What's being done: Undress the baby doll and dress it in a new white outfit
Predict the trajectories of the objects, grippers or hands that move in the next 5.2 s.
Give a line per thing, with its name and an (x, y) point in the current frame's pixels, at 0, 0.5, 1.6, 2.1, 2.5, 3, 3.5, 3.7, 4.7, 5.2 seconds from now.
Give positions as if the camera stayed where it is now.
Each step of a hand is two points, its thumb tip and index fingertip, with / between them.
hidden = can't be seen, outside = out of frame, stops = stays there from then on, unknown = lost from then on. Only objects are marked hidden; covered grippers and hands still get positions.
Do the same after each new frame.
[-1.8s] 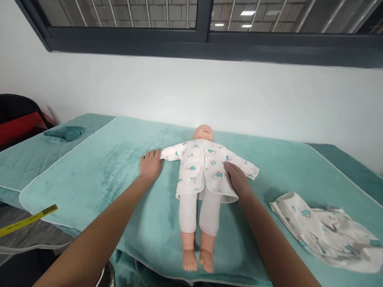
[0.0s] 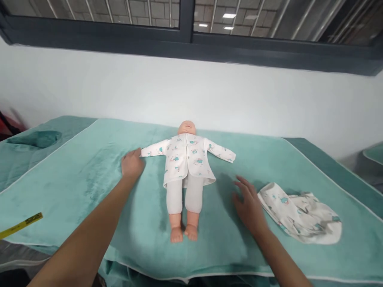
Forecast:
baby doll: (186, 177) (186, 177) (186, 177) (187, 170) (188, 170) (191, 130) stops
white printed baby shirt: (187, 156) (187, 157) (186, 157) (188, 152) (188, 152) (198, 159) stops
white printed baby pants: (300, 215) hidden (232, 201) (222, 195) (226, 196) (236, 199) hidden hidden hidden hidden
left hand: (139, 160)/(142, 152) (147, 169)/(154, 159) (176, 167)/(174, 159) (179, 162)/(176, 153) (176, 161)/(173, 155) (215, 189)/(216, 178) (168, 135)/(158, 148) (122, 99)/(126, 127) (194, 146)/(194, 163) (178, 151)/(183, 152)

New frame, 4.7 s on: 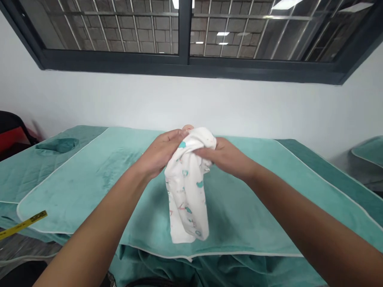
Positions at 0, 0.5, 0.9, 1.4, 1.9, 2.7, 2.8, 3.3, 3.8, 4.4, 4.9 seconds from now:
white printed baby pants: (189, 182) (191, 180) (197, 184) (203, 195) (185, 193) (188, 225) (190, 225) (194, 207) (190, 197) stops
left hand: (192, 134)/(192, 147) (182, 141)/(185, 142) (186, 169)/(192, 162) (187, 184)/(194, 173) (188, 174)/(191, 163) (202, 206)/(205, 199) (207, 204)/(208, 196) (199, 186)/(199, 179) (191, 171)/(187, 168) (187, 165)/(182, 167) (194, 179)/(194, 179)
right hand: (194, 151)/(193, 156) (192, 181)/(188, 179) (205, 142)/(192, 149) (209, 152)/(195, 153) (200, 178)/(184, 177) (204, 206)/(202, 206) (205, 203)/(201, 198) (210, 189)/(208, 184) (207, 176)/(206, 174) (206, 176)/(203, 165) (201, 166)/(200, 165)

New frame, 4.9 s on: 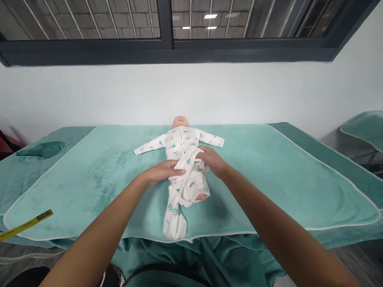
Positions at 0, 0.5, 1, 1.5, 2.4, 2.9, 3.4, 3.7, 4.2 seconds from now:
white printed baby pants: (184, 187) (183, 187) (182, 189) (183, 186) (183, 184) (183, 183) (186, 198) (181, 208) (178, 205)
left hand: (188, 170)/(188, 171) (183, 151)/(182, 153) (182, 153)/(180, 158) (182, 161)/(184, 159) (183, 172)/(185, 173) (178, 167)/(179, 164) (183, 201)/(181, 196) (175, 209)/(175, 207) (171, 201)/(172, 198)
right hand: (194, 157)/(193, 156) (181, 169)/(183, 170) (176, 178)/(176, 170) (181, 167)/(179, 164) (183, 170)/(179, 167) (178, 175)/(176, 172) (185, 182)/(185, 183) (181, 187)/(182, 187) (182, 187)/(184, 190)

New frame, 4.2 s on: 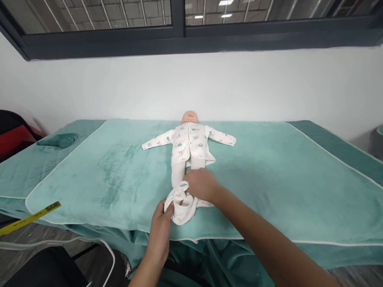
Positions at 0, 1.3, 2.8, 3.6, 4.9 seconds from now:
white printed baby pants: (184, 204) (183, 179) (190, 182) (190, 186) (191, 171)
left hand: (177, 200)/(177, 196) (174, 165)/(172, 168) (171, 164)/(171, 164) (172, 184)/(170, 181) (175, 143)/(172, 147)
right hand: (188, 186)/(190, 188) (191, 177)/(190, 174) (210, 164)/(210, 165) (205, 171)/(208, 173) (203, 137)/(206, 139)

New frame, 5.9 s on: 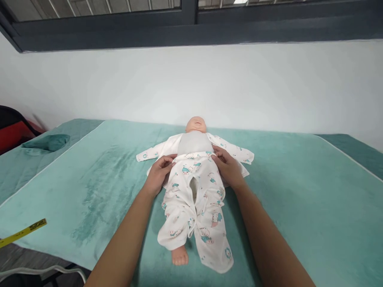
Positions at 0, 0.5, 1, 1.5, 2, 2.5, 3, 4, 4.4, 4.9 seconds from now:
baby doll: (195, 145) (195, 145) (195, 145) (195, 145) (195, 145) (195, 145) (195, 145) (195, 145) (195, 145) (193, 132)
white printed baby pants: (194, 203) (194, 205) (194, 205) (195, 204) (195, 206) (195, 205) (195, 204) (198, 189) (197, 186) (196, 185)
left hand: (177, 165)/(173, 165) (174, 161)/(169, 161) (170, 162)/(170, 162) (176, 168)/(175, 164) (179, 164)/(176, 165) (178, 159)/(175, 166) (176, 169)/(172, 168) (182, 139)/(178, 143) (181, 141)/(178, 147) (178, 159)/(179, 150)
right hand: (213, 157)/(215, 161) (213, 156)/(215, 162) (213, 156)/(214, 162) (212, 156)/(214, 161) (213, 156)/(214, 161) (212, 156)/(214, 160) (212, 156)/(214, 160) (212, 139)/(217, 143) (209, 141)/(214, 144) (214, 157)/(210, 155)

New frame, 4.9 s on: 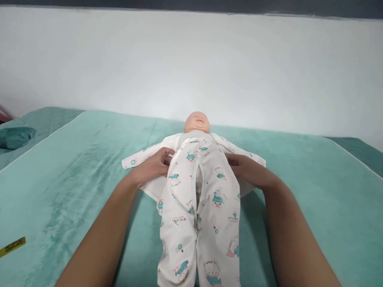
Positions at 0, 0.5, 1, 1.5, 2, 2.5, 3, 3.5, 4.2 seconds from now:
left hand: (175, 172)/(177, 158) (172, 179)/(181, 175) (176, 172)/(181, 165) (175, 170)/(177, 158) (176, 163)/(177, 158) (179, 158)/(180, 153) (176, 159)/(175, 153) (169, 150)/(169, 149) (180, 142)/(181, 144)
right hand: (223, 171)/(216, 167) (221, 169)/(218, 164) (214, 165)/(220, 160) (214, 165)/(216, 158) (213, 170)/(207, 159) (209, 168)/(204, 161) (213, 168)/(207, 162) (215, 160)/(212, 160) (211, 149)/(213, 148)

